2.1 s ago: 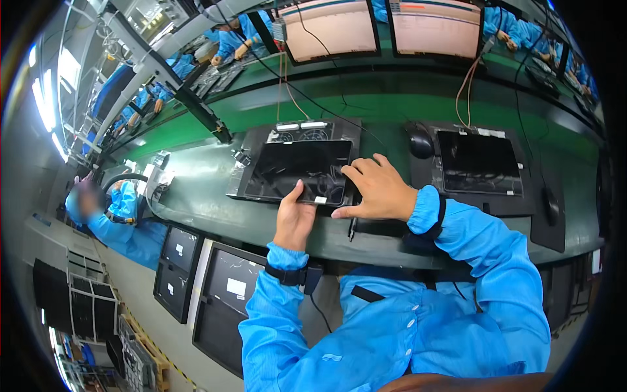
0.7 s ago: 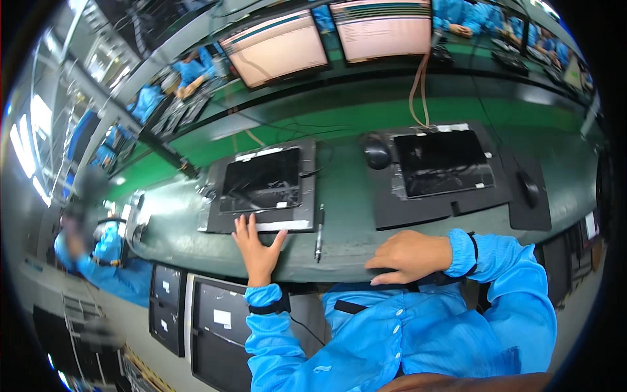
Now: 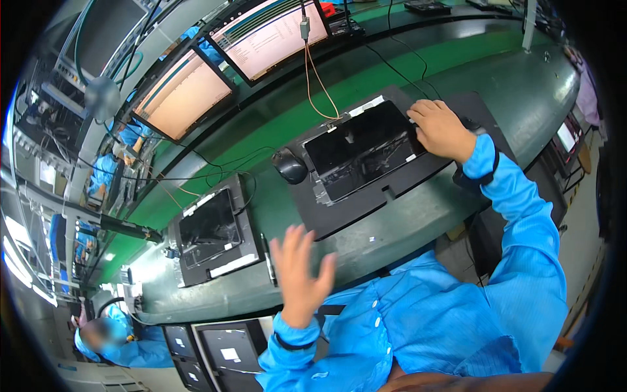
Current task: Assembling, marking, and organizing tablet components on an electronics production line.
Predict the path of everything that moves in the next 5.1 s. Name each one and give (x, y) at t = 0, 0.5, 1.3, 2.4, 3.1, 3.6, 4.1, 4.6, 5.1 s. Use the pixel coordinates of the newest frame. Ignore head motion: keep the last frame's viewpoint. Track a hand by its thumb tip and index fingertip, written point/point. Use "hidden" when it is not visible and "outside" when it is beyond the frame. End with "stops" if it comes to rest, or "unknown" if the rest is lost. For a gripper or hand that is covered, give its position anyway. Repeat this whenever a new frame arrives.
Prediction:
black tablet in plastic film: (364, 149) (370, 146) outside hidden hidden hidden hidden hidden hidden
black foam tray: hidden hidden hidden (532, 210) (532, 210) (532, 210) (538, 230) (541, 308) (542, 275)
left hand: (329, 257)/(310, 232) (397, 190)/(372, 152) outside (367, 253)/(367, 248) (360, 249)/(358, 245) (344, 243)/(344, 240) (340, 242)/(338, 239) (336, 235)/(332, 232) (333, 233)/(328, 230)
right hand: (417, 128)/(410, 115) (432, 110)/(430, 103) (348, 245)/(328, 235) (462, 143)/(466, 124) (467, 141)/(466, 124) (537, 197)/(545, 202) (540, 251)/(539, 250) (524, 333)/(519, 337) (515, 288)/(497, 289)

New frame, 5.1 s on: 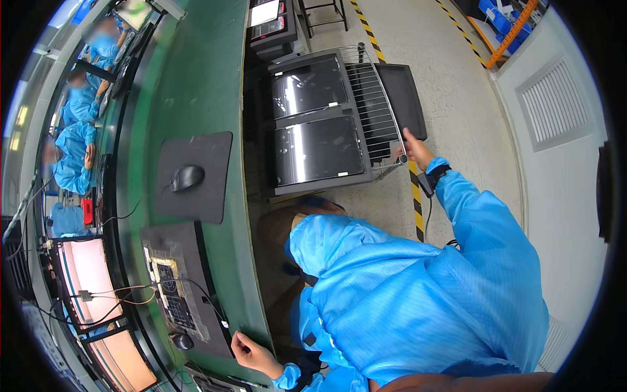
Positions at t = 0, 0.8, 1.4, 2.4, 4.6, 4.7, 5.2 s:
black tablet in plastic film: (317, 150) (317, 150) (319, 125) (238, 377) (179, 285) stops
black cable with white plug: (201, 289) (201, 289) (201, 289) (210, 322) (158, 222) (167, 224) (158, 234)
left hand: (237, 335)/(237, 334) (242, 328)/(240, 326) (270, 325)/(262, 325) outside (222, 310)/(186, 318) (223, 308)/(185, 317) (215, 311)/(191, 316)
right hand: (404, 128)/(396, 148) (366, 106)/(372, 91) (320, 100)/(317, 93) (223, 325)/(213, 325) (169, 240)/(173, 240) (176, 242)/(178, 227) (200, 255)/(177, 244)

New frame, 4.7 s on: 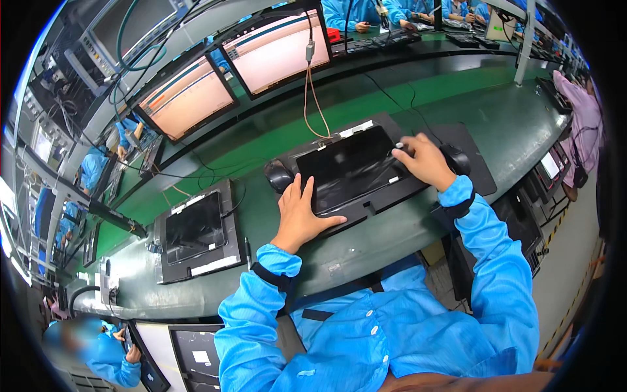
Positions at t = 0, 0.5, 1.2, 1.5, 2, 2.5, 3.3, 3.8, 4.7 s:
black pen: (249, 253) (249, 253) (249, 253) (249, 253) (249, 253) (252, 260) (194, 361) (218, 346) outside
left hand: (340, 218)/(309, 176) (333, 210)/(312, 182) (328, 244)/(314, 219) (267, 270)/(266, 270) (289, 277)/(283, 277) (225, 343)/(211, 341) outside (266, 391)/outside (262, 389)/outside
right hand: (396, 156)/(399, 152) (394, 185)/(393, 157) (395, 194)/(398, 190) (345, 270)/(348, 267) (346, 259)/(350, 256) (270, 243)/(265, 243) (199, 361)/(197, 357) (216, 353)/(219, 352) outside

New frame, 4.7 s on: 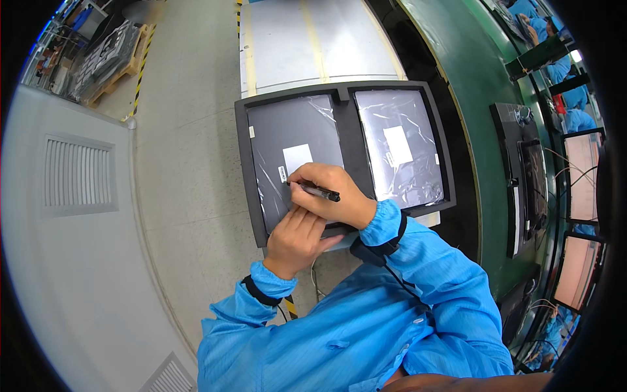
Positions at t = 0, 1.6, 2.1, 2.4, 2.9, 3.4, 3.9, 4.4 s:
black pen: (315, 191) (521, 142) (520, 145) (521, 149) (534, 223) (518, 265) stops
left hand: (337, 234)/(326, 210) (373, 174)/(364, 147) unknown
right hand: (296, 189)/(295, 183) (508, 138)/(519, 129) (509, 139)/(520, 130) (510, 141)/(521, 131) (533, 220)/(539, 209) (501, 317)/(509, 314) outside outside

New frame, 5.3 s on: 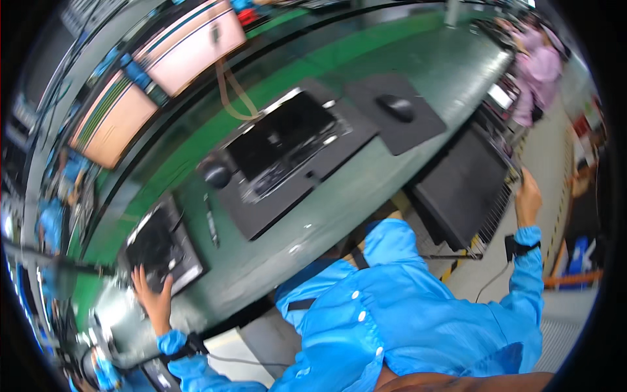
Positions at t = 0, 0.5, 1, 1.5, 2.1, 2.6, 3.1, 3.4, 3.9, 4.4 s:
black tablet in plastic film: (154, 247) (154, 247) (161, 243) (148, 262) (135, 338) (133, 305) (132, 319) stops
black tablet in plastic film: (498, 147) (433, 92) (435, 99) (435, 99) (435, 99) (439, 98) (428, 67) (175, 270) (185, 321) (189, 314)
black cable with dark plug: hidden hidden (192, 202) (174, 215) (189, 211) (202, 207) stops
left hand: (167, 279)/(140, 265) (145, 288)/(163, 278) (155, 284)/(172, 272) (158, 264)/(160, 260) (143, 338)/(145, 330) (129, 324)/(135, 321) (167, 313)/(159, 297) (201, 283)/(201, 260) (190, 342)/(185, 329) (191, 334)/(189, 323)
right hand: (525, 187)/(524, 168) (439, 110)/(441, 105) (190, 220)/(189, 211) (170, 237)/(168, 218) (382, 99)/(383, 73) (449, 131)/(451, 104) (462, 98)/(461, 85) (234, 268)/(215, 265) (219, 174)/(212, 156) (217, 174)/(212, 159)

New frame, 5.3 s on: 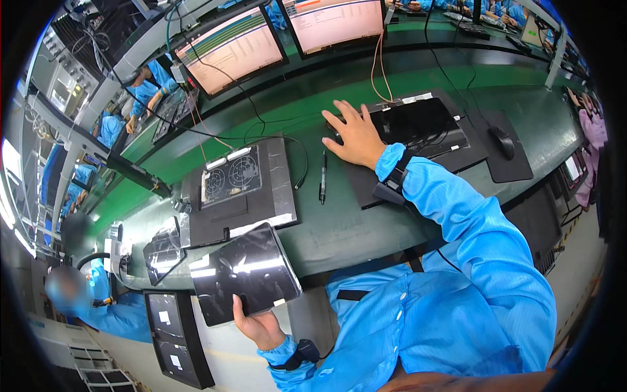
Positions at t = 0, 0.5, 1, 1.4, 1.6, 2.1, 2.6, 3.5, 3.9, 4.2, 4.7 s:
black tablet in plastic film: (245, 274) (232, 257) (238, 254) (237, 232) (229, 206) (237, 188) (237, 183) stops
black foam tray: (534, 223) hidden hidden hidden hidden hidden hidden (550, 240) (491, 160) (233, 355) (238, 359)
black cable with dark plug: (306, 165) (290, 194) (296, 228) (289, 213) hidden hidden hidden hidden hidden hidden hidden
left hand: (234, 298)/(235, 283) (220, 285)/(222, 272) (226, 281)/(225, 270) (225, 251)/(228, 237) (221, 215)/(226, 204) (235, 223)/(226, 225) (226, 220)/(205, 216) (315, 237)/(315, 224) (288, 329)/(281, 249) outside/(271, 371) (306, 376)/(323, 369)
right hand: (329, 137)/(327, 120) (295, 202)/(290, 192) (291, 242)/(286, 236) (288, 230)/(285, 217) (276, 236)/(272, 190) (280, 211)/(277, 175) (270, 208)/(269, 172) (507, 264)/(516, 260) (481, 246)/(485, 247) (306, 296)/(284, 301) (258, 318)/(251, 308)

